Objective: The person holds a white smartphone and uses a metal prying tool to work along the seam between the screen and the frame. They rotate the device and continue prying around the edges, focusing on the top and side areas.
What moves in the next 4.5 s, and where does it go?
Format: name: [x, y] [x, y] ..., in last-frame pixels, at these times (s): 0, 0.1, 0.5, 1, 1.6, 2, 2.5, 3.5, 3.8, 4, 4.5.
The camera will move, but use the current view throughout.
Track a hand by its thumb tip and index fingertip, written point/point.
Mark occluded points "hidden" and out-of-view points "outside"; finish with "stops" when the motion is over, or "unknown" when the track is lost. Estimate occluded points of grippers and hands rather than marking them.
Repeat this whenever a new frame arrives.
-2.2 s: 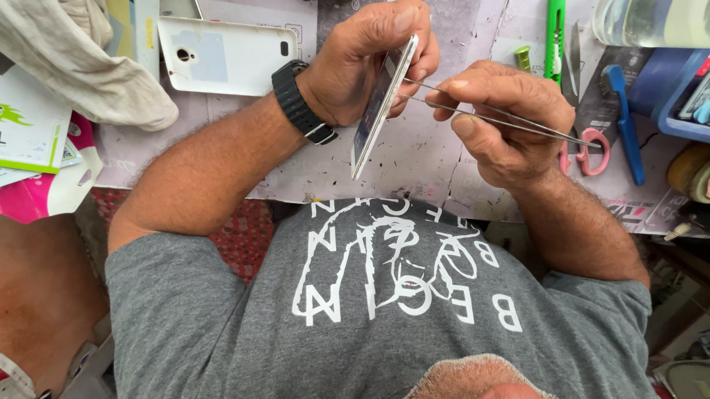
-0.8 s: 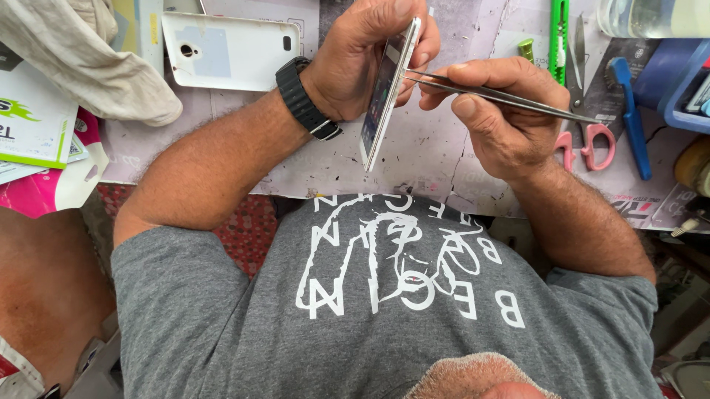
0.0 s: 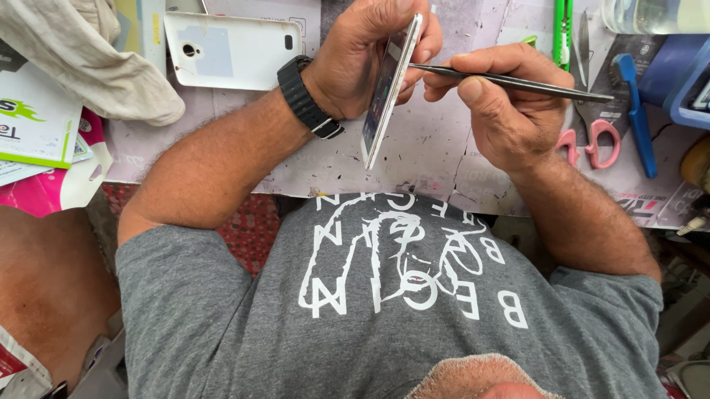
white smartphone: [390, 91] [389, 93] [391, 92] [393, 92] [393, 95] [394, 99] [392, 97] [390, 96] [395, 100] [404, 100] [400, 93]
metal tweezers: [511, 82] [513, 86] [503, 93] [517, 73] [521, 59] [521, 60] [535, 65] [523, 103] [538, 86] [520, 89] [488, 116]
left hand: outside/[410, 61] outside/[410, 60] outside/[410, 63] [409, 2]/[415, 64] [412, 13]/[418, 67] [418, 24]/[427, 66] [415, 19]/[417, 71] [414, 15]/[416, 69] [415, 24]/[425, 58] [421, 30]/[433, 53] [418, 24]/[434, 41]
right hand: [472, 85]/[464, 64] [478, 89]/[469, 68] [463, 98]/[460, 68] [472, 75]/[463, 63] [472, 67]/[464, 55] [475, 72]/[464, 62] [483, 80]/[477, 71] [455, 102]/[451, 98] [476, 80]/[461, 77] [438, 91]/[439, 83] [433, 85]/[443, 74]

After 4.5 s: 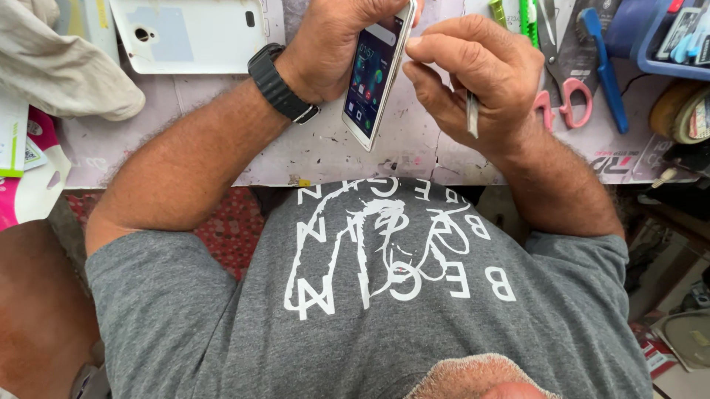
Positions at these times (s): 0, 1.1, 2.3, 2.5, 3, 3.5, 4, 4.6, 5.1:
metal tweezers: [470, 94] [426, 117] [437, 119] [441, 120] [448, 121] [459, 127] [452, 125] [460, 108] [482, 78]
left hand: outside/[409, 15] outside/[401, 14] outside/[389, 35] outside/[390, 29] outside/[402, 32] outside/[396, 28] outside/[403, 36] outside/[393, 23] outside/[407, 22]
right hand: [411, 63]/[422, 50] [384, 89]/[417, 62] [406, 68]/[424, 66] [410, 68]/[426, 67] [417, 64]/[435, 65] [426, 73]/[441, 79] [417, 79]/[428, 78] [427, 70]/[439, 71] [433, 34]/[445, 26]

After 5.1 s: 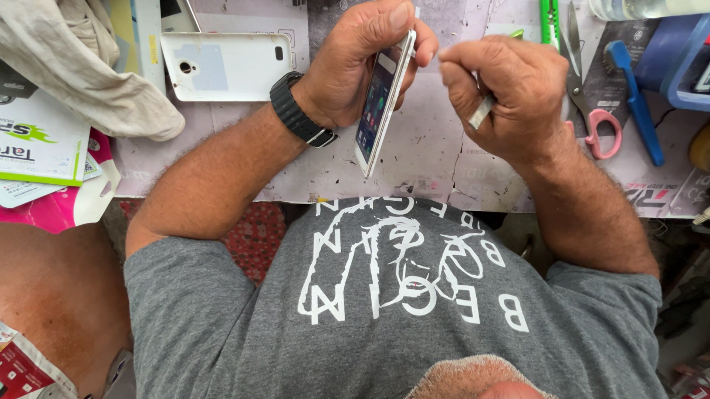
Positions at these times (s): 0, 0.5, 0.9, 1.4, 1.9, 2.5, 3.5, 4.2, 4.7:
white smartphone: [384, 103] [380, 103] [374, 102] [379, 111] [390, 110] [399, 101] [396, 99] [372, 119] [377, 123]
metal tweezers: [486, 102] [532, 104] [513, 118] [521, 75] [547, 54] [563, 37] [527, 112] [482, 139] [481, 133]
left hand: [396, 13]/[414, 53] [390, 17]/[406, 66] [386, 1]/[394, 56] [399, 21]/[407, 70] [410, 23]/[410, 55] [421, 35]/[425, 33] [420, 30]/[425, 41] [392, 28]/[405, 77] [415, 40]/[428, 84]
right hand: [438, 63]/[449, 55] [544, 86]/[470, 57] [442, 110]/[463, 87] [472, 91]/[471, 60] [496, 62]/[502, 37] [507, 39]/[519, 24] [466, 105]/[499, 79] [423, 123]/[450, 107] [424, 112]/[450, 99]

